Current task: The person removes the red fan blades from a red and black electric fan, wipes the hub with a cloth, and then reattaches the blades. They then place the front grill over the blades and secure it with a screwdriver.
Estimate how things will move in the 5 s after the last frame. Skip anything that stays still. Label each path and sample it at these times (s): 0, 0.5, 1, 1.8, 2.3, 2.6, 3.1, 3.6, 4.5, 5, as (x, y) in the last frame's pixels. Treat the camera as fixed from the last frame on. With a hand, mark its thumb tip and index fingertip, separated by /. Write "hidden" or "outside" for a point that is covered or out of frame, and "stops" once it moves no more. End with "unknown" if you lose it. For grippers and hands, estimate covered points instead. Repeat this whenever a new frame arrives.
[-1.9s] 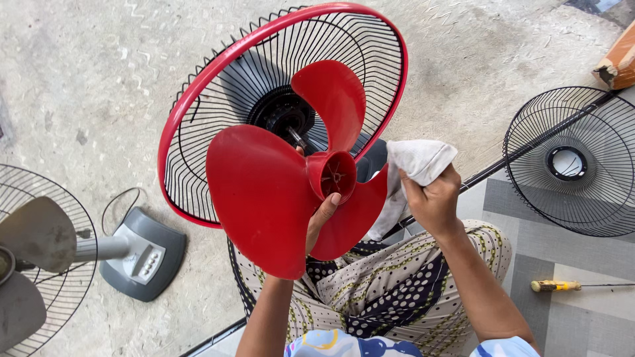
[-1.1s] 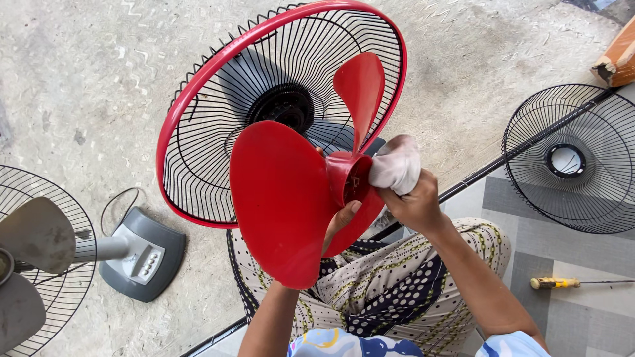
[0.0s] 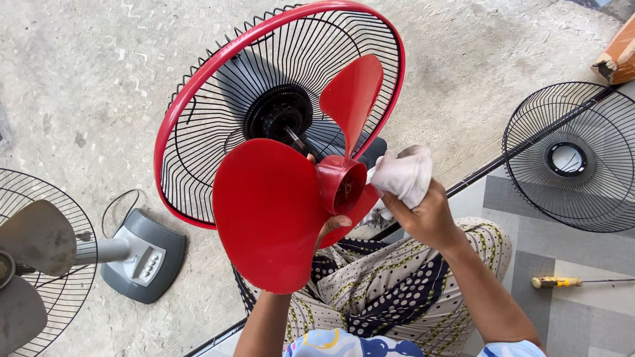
red three-blade fan propeller: (340, 184) (349, 191) (354, 193) (338, 183) (341, 182) (339, 182) (339, 182) (354, 185) (355, 180) (348, 178)
white cleaning cloth: (402, 178) (390, 189) (391, 188) (425, 169) (374, 184) (373, 182) (370, 178) (382, 205) (386, 185) (395, 186)
left hand: (353, 218)/(302, 158) (360, 238)/(318, 173) (362, 246)/(321, 180) (356, 222)/(309, 170) (354, 219)/(309, 168) (349, 216)/(307, 168) (356, 214)/(318, 171) (361, 221)/(340, 181) (369, 215)/(355, 176) (345, 200)/(314, 156)
right hand: (380, 192)/(381, 184) (377, 214)/(375, 210) (373, 220)/(368, 209) (463, 177)/(459, 163) (360, 184)/(361, 184) (363, 182)/(363, 178) (357, 184)/(355, 172) (356, 194)/(353, 179) (368, 186)/(369, 177) (397, 189)/(382, 183)

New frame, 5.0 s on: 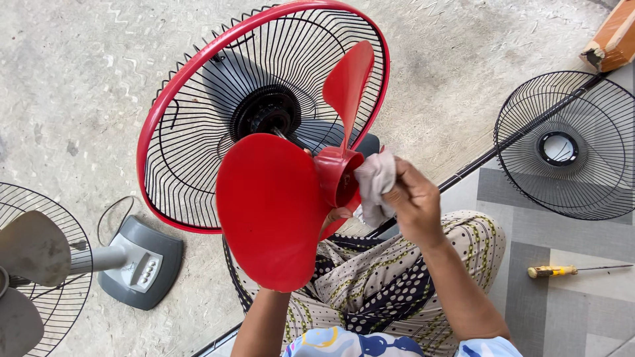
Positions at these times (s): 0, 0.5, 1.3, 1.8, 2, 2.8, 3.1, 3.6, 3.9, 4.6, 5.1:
red three-blade fan propeller: (338, 177) (346, 179) (329, 160) (439, 204) (420, 185) (573, 210) (611, 229) (467, 179) (397, 154) (376, 146) (377, 146)
white cleaning cloth: (375, 184) (373, 183) (398, 169) (434, 175) stops
yellow-handled screwdriver: (564, 271) (564, 271) (564, 271) (564, 271) (564, 271) (604, 279) (613, 285) outside (563, 257) (450, 270) (448, 270)
left hand: (335, 199)/(303, 156) (341, 202)/(333, 171) (338, 194)/(320, 151) (403, 239)/(424, 185) (400, 226)/(410, 173) (534, 245)/(559, 207) (588, 253)/(577, 231) (446, 198)/(422, 181) (388, 178)/(367, 169) (368, 173)/(349, 165) (368, 176)/(348, 165)
right hand: (386, 186)/(371, 181) (352, 190)/(361, 183) (432, 121)/(432, 120) (415, 199)/(418, 183) (412, 185)/(418, 165) (554, 244)/(569, 237) (556, 261)/(592, 267) (619, 254)/(616, 246) (528, 259)/(559, 233) (429, 263)/(436, 243) (430, 267)/(437, 246)

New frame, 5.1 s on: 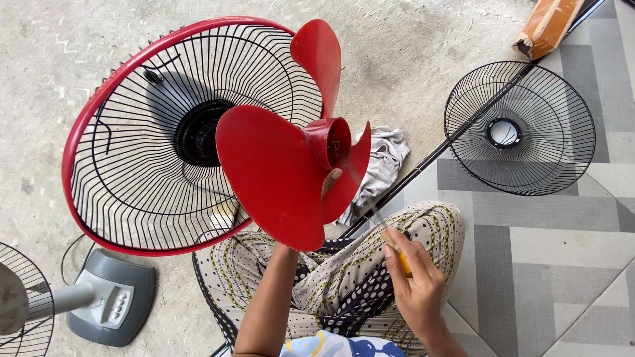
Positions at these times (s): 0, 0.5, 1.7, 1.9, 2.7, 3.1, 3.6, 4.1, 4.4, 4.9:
red three-blade fan propeller: (328, 143) (325, 143) (328, 162) (334, 170) (351, 179) (345, 197) (301, 223) (324, 210) (301, 199) (278, 182)
yellow-handled screwdriver: (396, 249) (404, 249) (500, 215) (500, 240) (483, 256) (473, 265) stops
left hand: (323, 172)/(304, 164) (320, 173)/(300, 164) (325, 187)/(305, 168) (326, 194)/(309, 172) (334, 207)/(319, 185) (309, 198)/(328, 197) (253, 246)/(267, 234) (221, 162)/(233, 164) (227, 157)/(239, 160) (225, 153)/(239, 154)
right hand: (388, 252)/(392, 232) (391, 249)/(395, 230) (496, 219)/(508, 203) (493, 241)/(510, 227) (495, 203)/(500, 197) (373, 211)/(382, 175) (324, 241)/(334, 194) (323, 244)/(340, 199) (297, 232)/(319, 190) (270, 211)/(294, 177)

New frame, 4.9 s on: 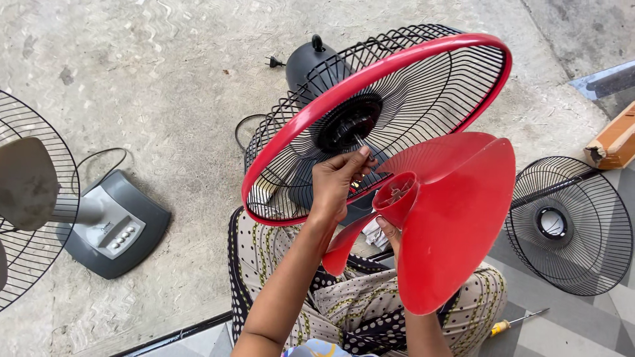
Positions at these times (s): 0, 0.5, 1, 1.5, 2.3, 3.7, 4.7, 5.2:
red three-blade fan propeller: (398, 196) (399, 190) (399, 186) (401, 190) (397, 195) (401, 187) (405, 184) (398, 172)
left hand: (364, 151)/(369, 155) (364, 154)/(371, 155) (361, 151)/(368, 154) (357, 147)/(366, 147) (331, 242)/(328, 219) (328, 228)/(326, 198) (315, 220)/(318, 196) (280, 211)/(272, 212)
right hand: (381, 221)/(413, 198) (379, 213)/(410, 190) (377, 208)/(410, 191) (379, 210)/(412, 193) (379, 215)/(416, 196) (370, 220)/(406, 201) (398, 218)/(440, 198) (390, 197)/(413, 181)

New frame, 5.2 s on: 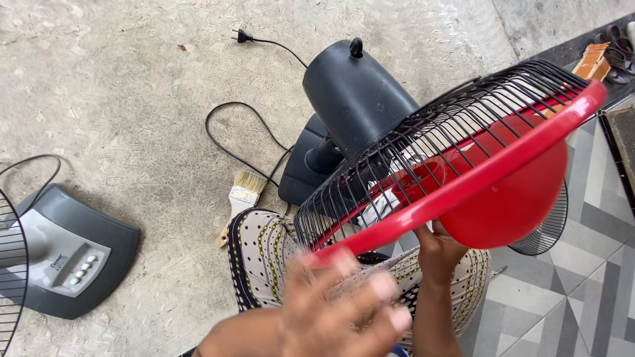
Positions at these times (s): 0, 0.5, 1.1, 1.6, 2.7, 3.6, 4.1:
red three-blade fan propeller: (422, 185) (428, 194) (420, 167) (411, 181) (416, 164) (402, 157) (402, 157)
left hand: (389, 287)/(413, 307) (437, 236)/(444, 126) (421, 260)/(428, 137) (384, 150)/(398, 110) (381, 147)/(393, 121) (253, 141)/(244, 112) (457, 227)/(470, 212)
right hand: (418, 213)/(441, 196) (407, 211)/(430, 190) (389, 199)/(418, 172) (399, 208)/(432, 188) (392, 183)/(430, 150) (404, 182)/(423, 155) (414, 195)/(423, 180)

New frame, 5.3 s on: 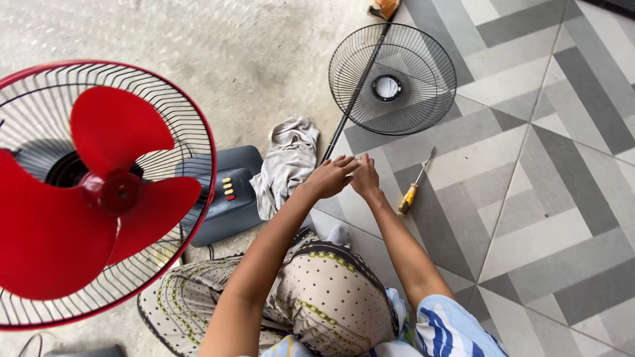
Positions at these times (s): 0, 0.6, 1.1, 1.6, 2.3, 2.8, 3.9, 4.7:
red three-blade fan propeller: (114, 191) (114, 191) (114, 191) (114, 191) (114, 195) (91, 201) (105, 191) (107, 194)
white blade-locking cap: (355, 162) (184, 76) (159, 184) (138, 195) (116, 214) (113, 212) (111, 207) (117, 207)
left hand: (351, 179)/(360, 162) (216, 123)/(192, 89) (156, 225)/(134, 216) (138, 226)/(122, 220) (139, 228)/(147, 235) (139, 252)/(123, 247) (111, 211)/(94, 181) (111, 211)/(99, 179)
right hand: (352, 175)/(349, 159) (184, 73)/(182, 59) (152, 196)/(147, 177) (138, 206)/(133, 179) (123, 225)/(112, 208) (125, 224)/(106, 212) (117, 221)/(111, 201) (127, 222)/(104, 211)

